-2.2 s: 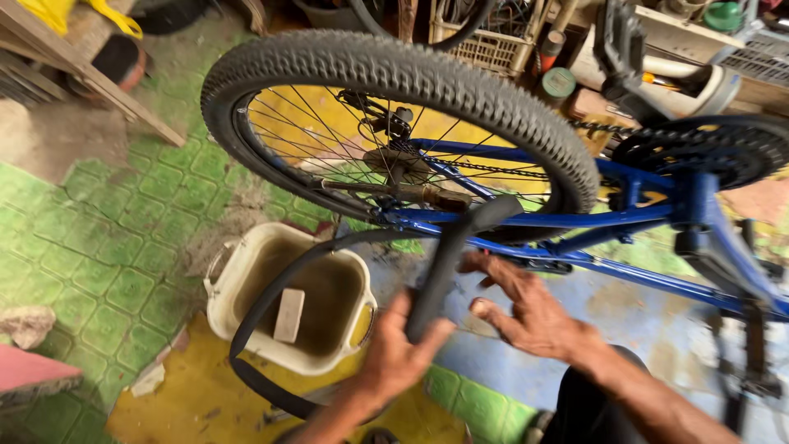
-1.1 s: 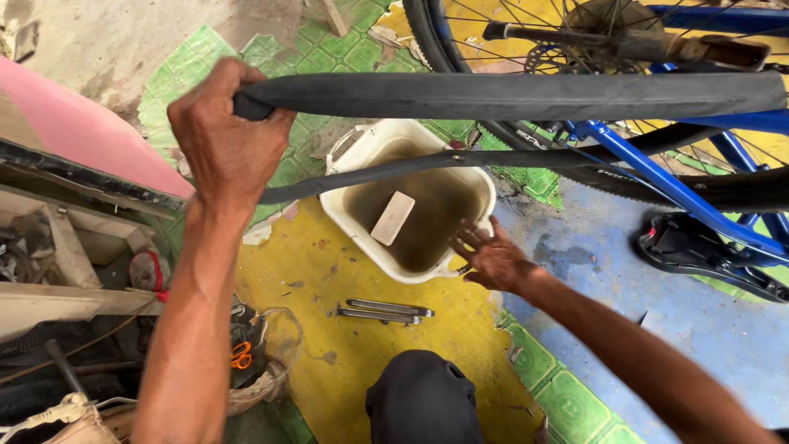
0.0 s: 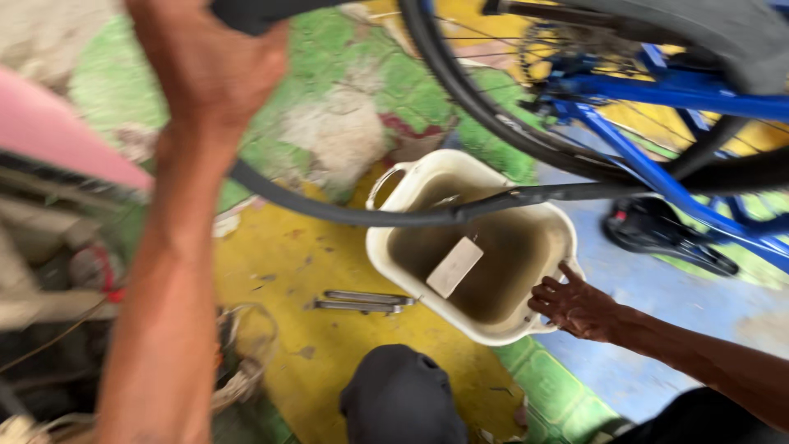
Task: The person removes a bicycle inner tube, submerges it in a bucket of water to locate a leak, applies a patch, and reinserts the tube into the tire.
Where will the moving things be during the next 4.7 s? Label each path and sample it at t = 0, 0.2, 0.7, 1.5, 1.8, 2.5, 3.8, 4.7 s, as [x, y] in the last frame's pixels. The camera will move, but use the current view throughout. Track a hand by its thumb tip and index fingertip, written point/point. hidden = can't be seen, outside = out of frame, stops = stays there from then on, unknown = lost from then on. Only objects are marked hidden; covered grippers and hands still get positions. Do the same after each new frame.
black bicycle inner tube: [370, 217] [375, 215] [388, 230] [470, 268] [435, 271] [496, 291] [510, 286] [508, 268]
white plastic basin with handles: [472, 247] [486, 256] [511, 267] stops
left hand: [285, 8]/outside [262, 5]/outside [256, 51]/[258, 39] outside [496, 82]/[496, 29] [464, 286]/[464, 284] [487, 297]/[479, 256] [486, 283]/[485, 268]
right hand: [546, 320]/[527, 299] [565, 336]/[550, 318] [601, 237]/[594, 208] [554, 287]/[543, 277] [547, 296]/[538, 282] [550, 282]/[545, 275] [557, 269]/[550, 257] [529, 267]/[524, 249]

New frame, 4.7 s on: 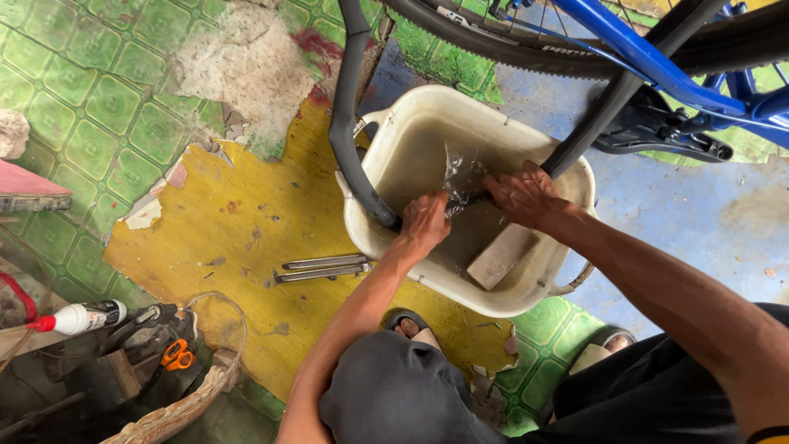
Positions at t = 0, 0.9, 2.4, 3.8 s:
left hand: [445, 220]/[442, 203] [453, 207]/[445, 191] [467, 209]/[454, 209] [460, 218]/[460, 206]
right hand: [487, 196]/[479, 175] [489, 192]/[477, 184] [479, 213]/[468, 201] [488, 208]/[467, 198]

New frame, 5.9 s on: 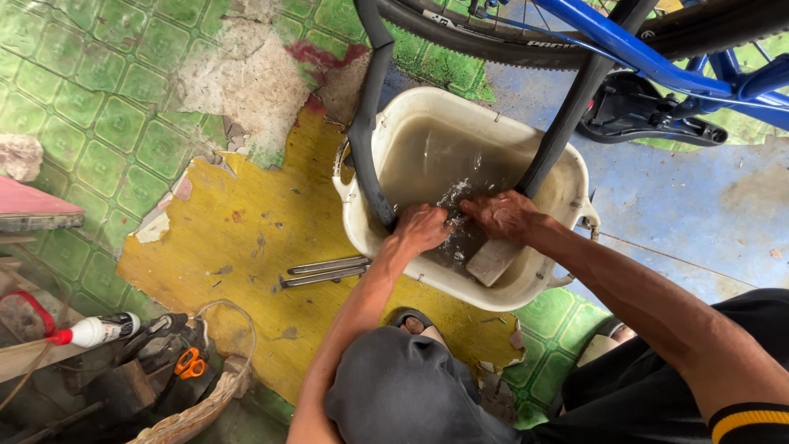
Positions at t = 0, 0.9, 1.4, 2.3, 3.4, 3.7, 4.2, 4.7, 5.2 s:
black bicycle inner tube: [455, 215] [455, 200] [431, 183] [430, 163] [440, 162] [440, 165] [434, 171] [406, 184] [410, 189]
left hand: [453, 227]/[435, 230] [443, 206]/[437, 197] [407, 191]/[408, 173] [424, 179]/[422, 161] [427, 169]/[421, 169] [431, 174]/[425, 173] [418, 168]/[406, 160] [349, 203]/[337, 197] [381, 199]/[357, 184]
right hand: [476, 184]/[463, 185] [480, 206]/[472, 184] [455, 189]/[451, 170] [436, 166]/[428, 162] [441, 181]/[436, 161] [439, 174]/[435, 169] [441, 173]/[439, 163] [441, 159]/[446, 158] [432, 177]/[433, 169]

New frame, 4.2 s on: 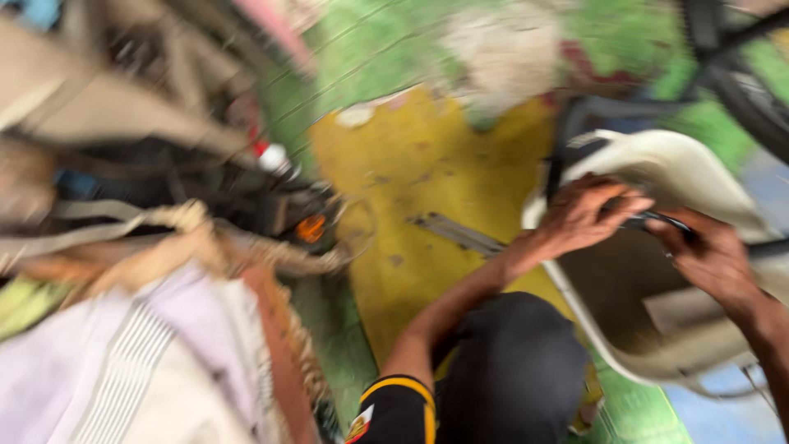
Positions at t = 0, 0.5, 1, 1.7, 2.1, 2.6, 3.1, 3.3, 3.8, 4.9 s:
black bicycle inner tube: [647, 218] [604, 213] [606, 219] [627, 246] [646, 227] [641, 214] [648, 218] [644, 222] [612, 237] [602, 230]
left hand: [645, 206]/[632, 193] [544, 196]/[539, 184] [583, 210]/[566, 184] [622, 239]/[620, 246] [597, 237]/[597, 236] [610, 227]/[612, 221] [618, 237]/[612, 226] [613, 238]/[611, 228] [572, 247]/[572, 239] [564, 241]/[560, 232]
right hand: [647, 225]/[650, 216] [651, 214]/[654, 217] [630, 224]/[633, 218] [631, 262]/[637, 239] [727, 235]/[712, 222] [625, 292]/[608, 291] [636, 262]/[635, 264] [659, 241]/[660, 255] [648, 260]/[666, 216] [656, 224]/[651, 233]

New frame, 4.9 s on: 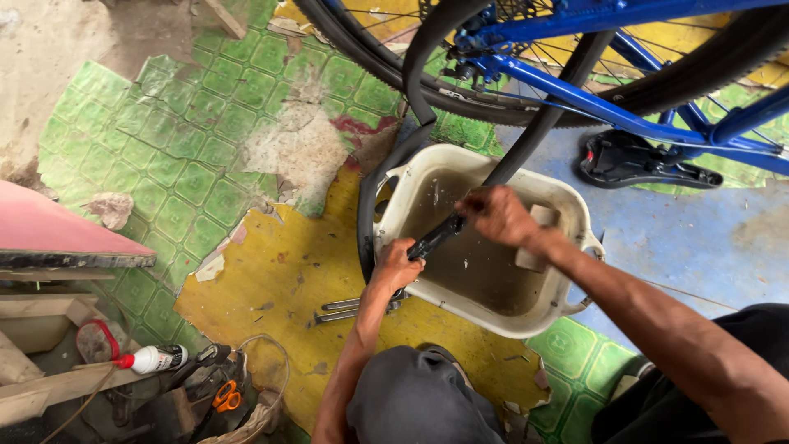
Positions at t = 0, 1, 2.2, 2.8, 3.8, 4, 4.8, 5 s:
black bicycle inner tube: [438, 234] [450, 212] [442, 214] [441, 219] [444, 255] [444, 258] [480, 211] [480, 211]
left hand: [422, 260]/[416, 255] [446, 223]/[446, 227] [423, 215]/[433, 228] [426, 219]/[433, 236] [396, 274]/[394, 268] [389, 273]/[386, 269] [410, 212]/[402, 204] [431, 183]/[444, 183]
right hand: [461, 209]/[466, 215] [456, 210]/[463, 213] [449, 214]/[464, 225] [450, 218]/[452, 221] [470, 241]/[463, 204] [471, 242]/[457, 209] [511, 205]/[514, 196] [510, 230]/[509, 228]

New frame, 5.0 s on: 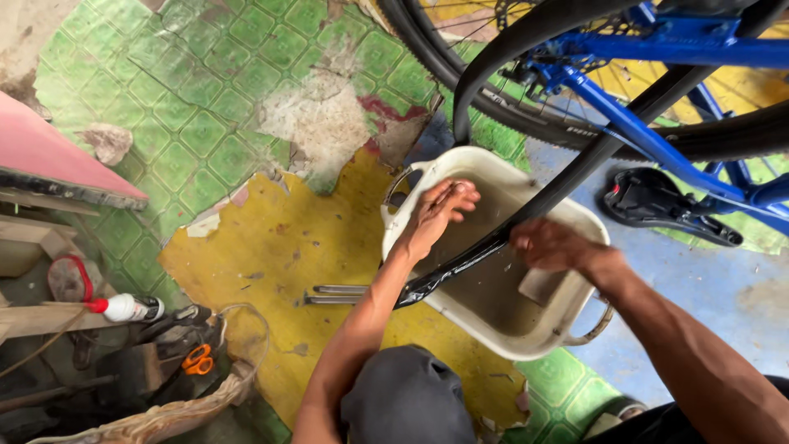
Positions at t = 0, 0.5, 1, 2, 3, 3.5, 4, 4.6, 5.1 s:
left hand: [460, 187]/[471, 190] [454, 175]/[489, 192] [445, 174]/[477, 177] [464, 190]/[466, 193] [407, 137]/[394, 140] [286, 115]/[359, 128] unknown
right hand: [525, 250]/[523, 247] [486, 258]/[489, 272] [452, 183]/[453, 159] [472, 183]/[464, 186] [431, 117]/[414, 146] [383, 129]/[400, 135] [131, 234]/[188, 237] outside outside

